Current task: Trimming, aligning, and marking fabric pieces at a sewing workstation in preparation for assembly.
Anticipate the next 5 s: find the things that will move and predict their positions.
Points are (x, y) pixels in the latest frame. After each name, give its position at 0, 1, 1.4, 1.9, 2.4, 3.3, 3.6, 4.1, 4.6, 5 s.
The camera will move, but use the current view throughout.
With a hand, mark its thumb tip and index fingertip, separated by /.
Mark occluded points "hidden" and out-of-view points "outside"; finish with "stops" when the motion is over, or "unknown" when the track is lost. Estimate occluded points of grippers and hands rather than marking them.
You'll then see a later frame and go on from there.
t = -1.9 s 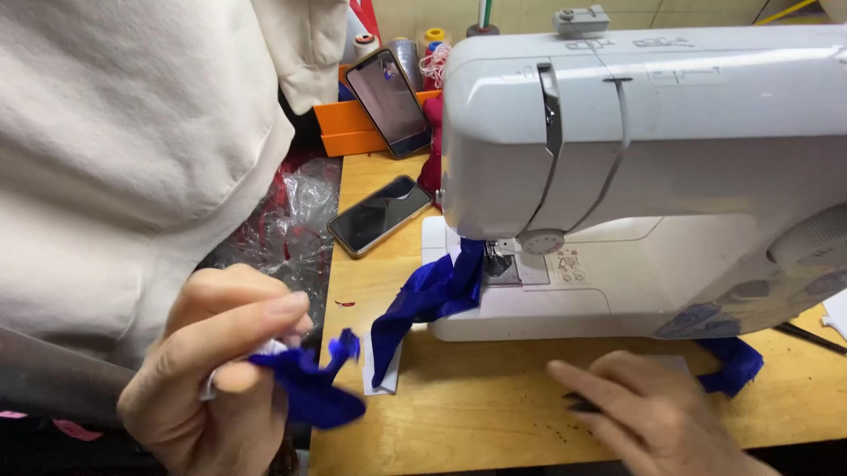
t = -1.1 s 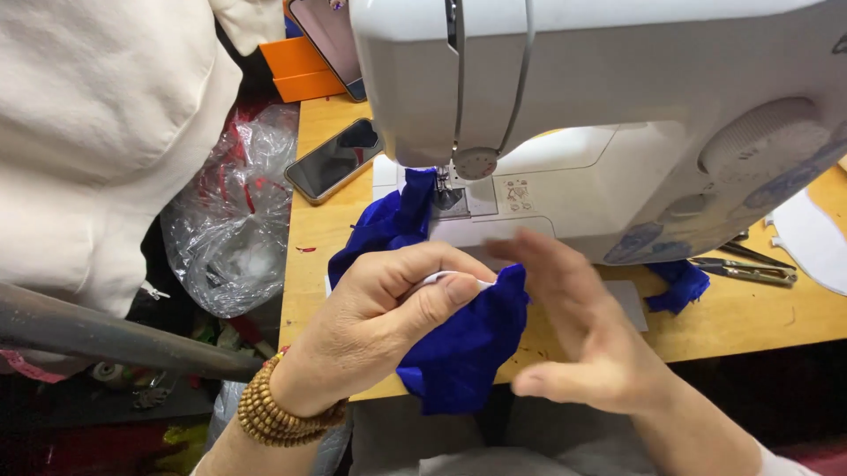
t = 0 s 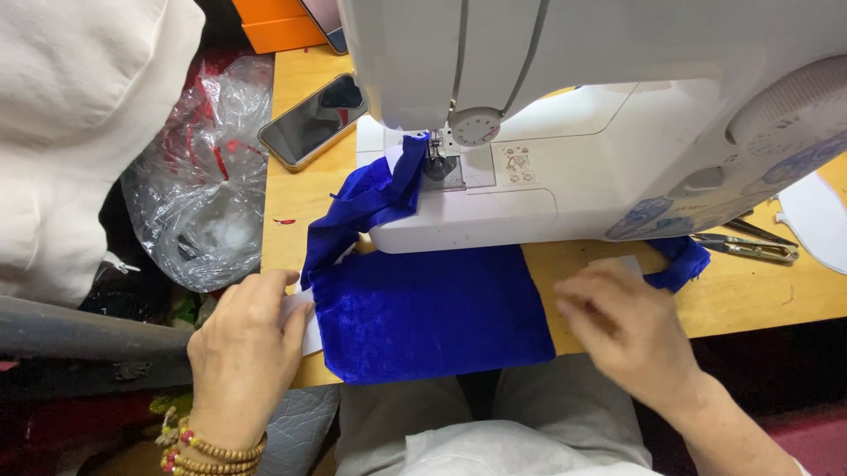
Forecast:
blue velvet panel with white tabs: (430, 313) (415, 332) (426, 310) (429, 298) (413, 305) (413, 305) (413, 305) (413, 290) (417, 281) (417, 279)
small white fabric square: (622, 268) (622, 268) (622, 268) (628, 271) (579, 303) (543, 353) (531, 345) (520, 288) (523, 276) (527, 274)
left hand: (305, 309)/(293, 284) (482, 285)/(482, 279) (473, 305)/(474, 285) (490, 336)/(491, 331) (516, 356)/(521, 361) (488, 330)/(523, 326) (507, 340)/(504, 315) (492, 271)/(504, 271) (500, 263)/(506, 270) (490, 260)/(507, 267)
right hand: (565, 303)/(560, 291) (504, 384)/(495, 382) (581, 394)/(571, 396) (633, 294)/(629, 295) (607, 318)/(601, 314) (559, 370)/(557, 363) (545, 376)/(545, 370) (534, 313)/(520, 311) (532, 307)/(519, 300) (535, 307)/(522, 299)

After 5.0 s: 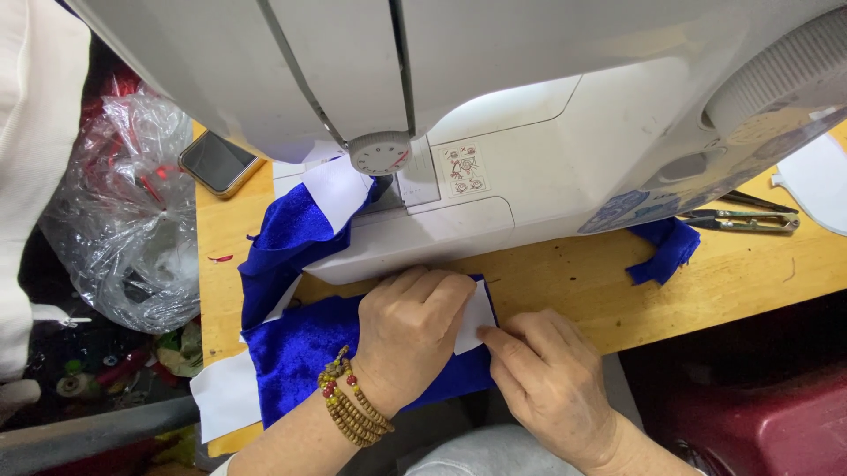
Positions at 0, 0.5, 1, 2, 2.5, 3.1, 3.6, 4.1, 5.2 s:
blue velvet panel with white tabs: (347, 337) (351, 338) (341, 343) (323, 384) (289, 314) (268, 312) (253, 319) (241, 291) (235, 283)
small white fabric square: (474, 319) (476, 320) (474, 322) (379, 306) (331, 233) (319, 229) (313, 225) (316, 210) (314, 206)
left hand: (442, 287)/(462, 295) (442, 287)/(461, 302) (466, 293)/(450, 289) (367, 263)/(356, 272) (331, 198)/(302, 181) (280, 166)/(265, 144) (305, 266)/(317, 228) (319, 258)/(320, 209) (318, 248)/(319, 212)
right hand: (501, 334)/(484, 329) (501, 339)/(486, 335) (490, 352)/(487, 340) (405, 306)/(397, 298) (374, 292)/(347, 276) (368, 263)/(342, 217) (337, 116)/(327, 108) (340, 121)/(331, 116) (347, 119)/(344, 117)

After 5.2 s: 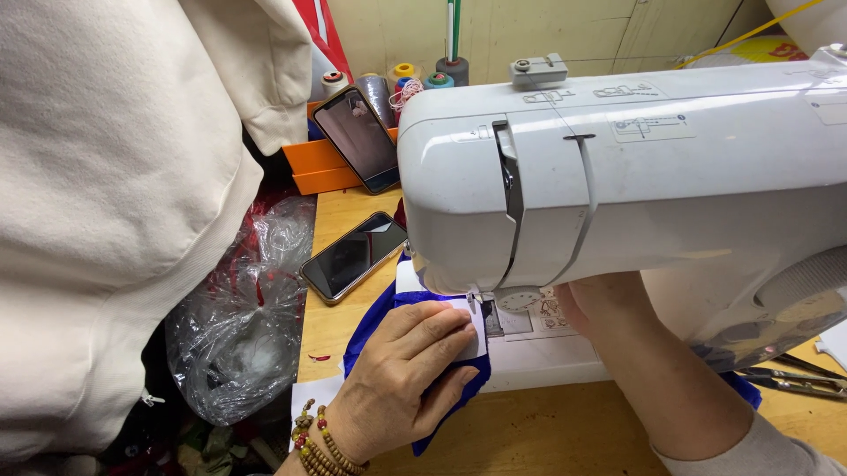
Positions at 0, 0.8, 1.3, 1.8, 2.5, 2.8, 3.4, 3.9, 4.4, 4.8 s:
blue velvet panel with white tabs: (443, 383) (459, 375) (460, 376) (462, 372) (463, 369) (466, 367) (461, 373) (469, 378) (461, 375) (461, 370)
small white fabric square: (470, 331) (475, 329) (478, 331) (475, 327) (475, 324) (477, 319) (469, 313) (467, 308) (474, 302) hidden
left hand: (477, 364)/(477, 336) (484, 381)/(474, 337) (484, 380)/(478, 336) (481, 379)/(479, 330) (484, 373)/(480, 326) (482, 373)/(480, 332) (478, 363)/(477, 332) (468, 354)/(476, 324) (467, 340)/(474, 313) (469, 329)/(475, 299)
right hand: (488, 269)/(482, 267) (495, 262)/(494, 263) (493, 267)/(496, 270) (561, 373)/(551, 357) (717, 340)/(738, 334) (613, 381)/(618, 373) (488, 400)/(490, 355) (480, 402)/(488, 343) (478, 404)/(487, 337) (477, 405)/(489, 334)

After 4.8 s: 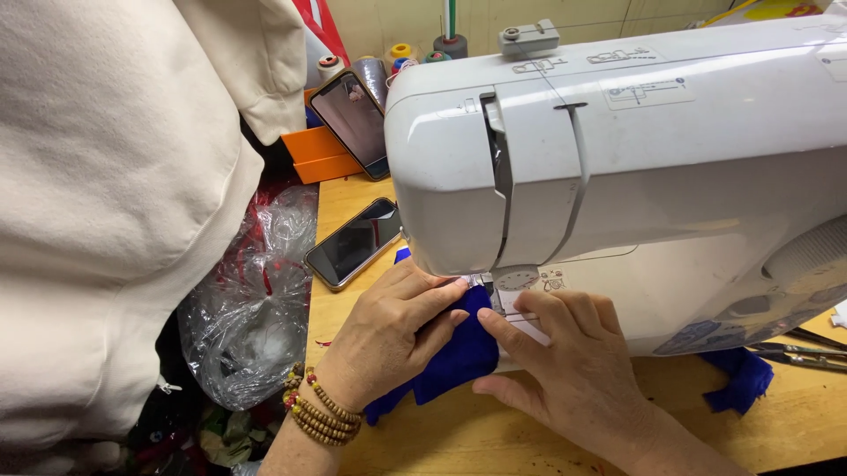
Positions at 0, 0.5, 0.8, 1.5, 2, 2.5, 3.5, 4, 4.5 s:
blue velvet panel with white tabs: (457, 354) (430, 341) (419, 332) (411, 297) (418, 304) (420, 317) (418, 348) (399, 387) (409, 445)
left hand: (464, 314)/(469, 283) (447, 288)/(448, 287) (438, 279)/(438, 279) (422, 247)/(421, 263) (437, 257)/(436, 264) (434, 258)/(431, 265) (425, 284)/(423, 289) (382, 366)/(394, 366) (401, 440)/(415, 447)
right hand: (474, 389)/(484, 318) (453, 410)/(465, 329) (448, 412)/(453, 332) (564, 454)/(567, 415) (573, 269)/(554, 264) (533, 263)/(526, 243) (558, 242)/(549, 248) unknown

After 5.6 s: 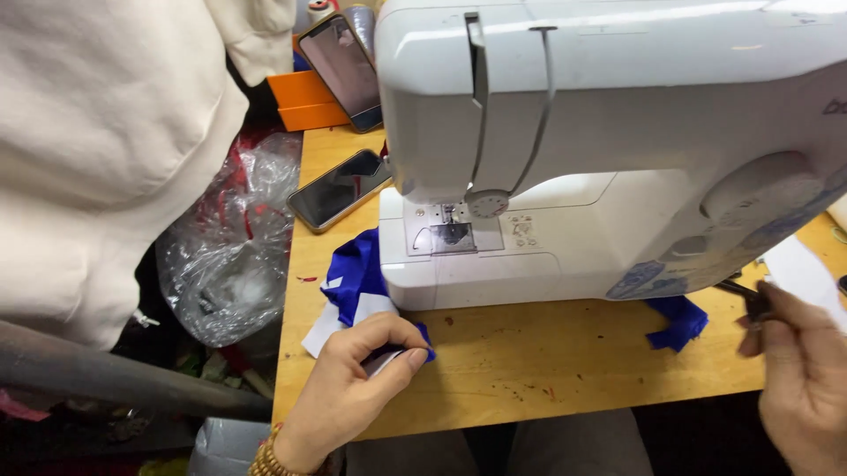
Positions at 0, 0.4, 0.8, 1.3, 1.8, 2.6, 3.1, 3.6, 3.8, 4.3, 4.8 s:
blue velvet panel with white tabs: (413, 344) (406, 380) (402, 379) (404, 378) (404, 379) (412, 368) (385, 395) (412, 385) (407, 378) (399, 383) (397, 382)
blue velvet panel with white tabs: (355, 268) (355, 268) (355, 268) (355, 268) (355, 268) (355, 268) (355, 268) (355, 268) (355, 268) (355, 268) (351, 304)
small white fabric square: hidden (376, 374) (368, 370) (370, 369) (365, 375) (371, 368) (386, 418) (427, 420) stops
metal thread snips: (757, 305) (444, 354) (431, 349) (430, 350) (427, 356) (433, 334) (461, 375) (450, 378) (466, 366) (448, 366) (443, 374)
left hand: (420, 352)/(424, 357) (412, 362)/(420, 362) (404, 357)/(410, 355) (403, 354)/(409, 356) (401, 360)/(405, 362) (406, 355)/(410, 357) (410, 463)/(397, 438) (416, 400)/(419, 369) (411, 409)/(404, 343) (418, 410)/(388, 326) (417, 408)/(391, 331)
right hand: (777, 322)/(766, 286) (456, 352)/(421, 341) (433, 346)/(406, 344) (432, 348)/(409, 347) (430, 355)/(405, 357) (435, 332)/(414, 335) (432, 388)/(412, 366) (446, 386)/(429, 380) (451, 372)/(437, 369) (431, 371)/(426, 386) (423, 384)/(416, 400)

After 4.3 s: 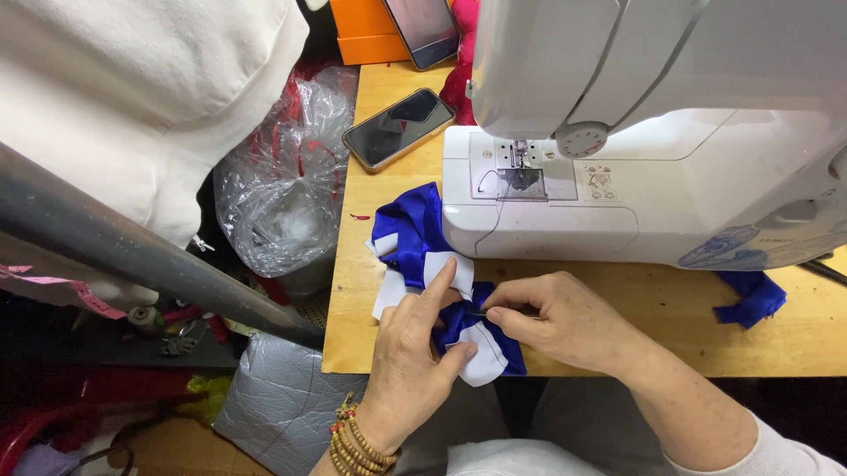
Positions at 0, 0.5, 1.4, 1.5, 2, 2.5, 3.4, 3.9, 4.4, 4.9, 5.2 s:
blue velvet panel with white tabs: (457, 321) (453, 321) (482, 310) (483, 307) (468, 322) (507, 319) (505, 333) (495, 331) (508, 344) (513, 330) (510, 331)
small white fabric square: (480, 354) (481, 357) (484, 343) (484, 343) (518, 340) (621, 322) (635, 319) (619, 322) (655, 345) (641, 327) (637, 319)
metal thread snips: (500, 313) (495, 322) (658, 285) (704, 305) (704, 305) (704, 305) (704, 305) (704, 305) (704, 305) (704, 305) hidden
left hand: (472, 351)/(452, 263) (469, 349)/(451, 271) (447, 340)/(467, 306) (426, 326)/(451, 307) (424, 348)/(424, 314) (426, 324)/(409, 277) (461, 381)/(472, 320) (421, 300)/(417, 293) (409, 320)/(394, 323) (411, 317)/(411, 272) (390, 310)/(390, 265)
right hand: (492, 313)/(483, 327) (485, 324)/(475, 339) (653, 289)/(652, 266) (586, 324)/(592, 310) (534, 343)/(528, 345) (635, 319)/(641, 327) (642, 324)/(651, 305) (606, 313)/(601, 300) (610, 342)/(641, 346) (603, 319)/(620, 304) (610, 305)/(640, 285)

